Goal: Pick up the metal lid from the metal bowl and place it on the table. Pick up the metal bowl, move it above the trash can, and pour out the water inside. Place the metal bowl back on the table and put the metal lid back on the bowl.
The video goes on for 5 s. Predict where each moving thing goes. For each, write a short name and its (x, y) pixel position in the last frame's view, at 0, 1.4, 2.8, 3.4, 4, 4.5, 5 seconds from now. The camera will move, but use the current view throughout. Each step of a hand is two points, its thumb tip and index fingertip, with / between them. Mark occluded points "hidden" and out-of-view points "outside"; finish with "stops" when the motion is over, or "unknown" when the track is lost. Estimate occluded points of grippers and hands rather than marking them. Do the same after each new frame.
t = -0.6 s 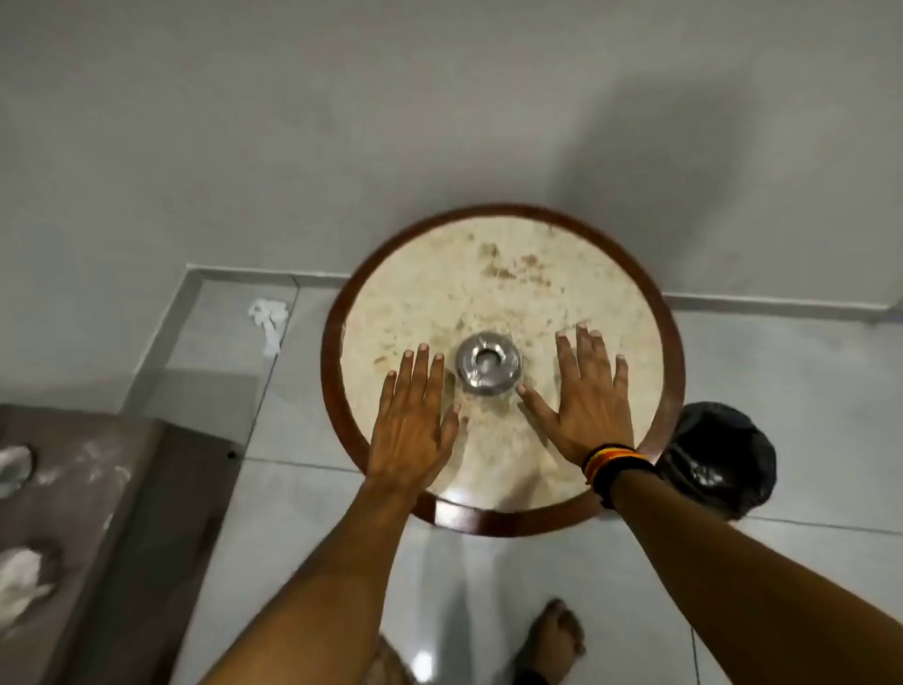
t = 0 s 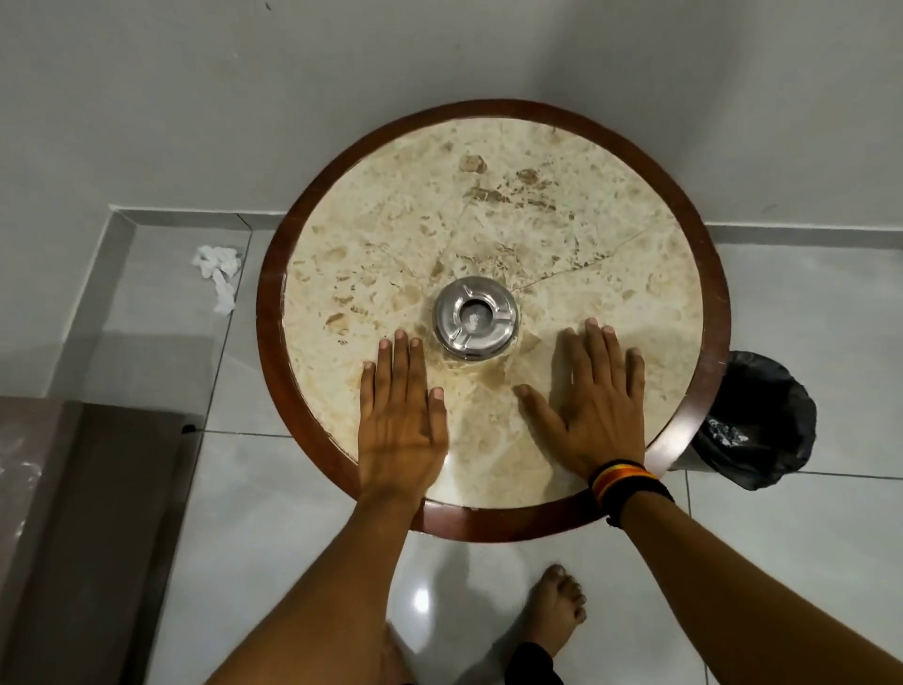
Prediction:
round metal lid with center hole: (476, 315) (476, 315) (476, 315) (476, 315) (516, 218) (515, 236) (524, 221)
small metal bowl: (476, 323) (480, 323) (775, 421) (501, 315) stops
left hand: (431, 390)/(408, 340) (432, 392)/(413, 342) (455, 380)/(443, 327) stops
right hand: (526, 383)/(577, 328) (480, 378)/(476, 366) (789, 434)/(777, 436) (523, 359)/(526, 349) (493, 241)/(530, 178) (496, 254)/(540, 193) (485, 248)/(533, 188)

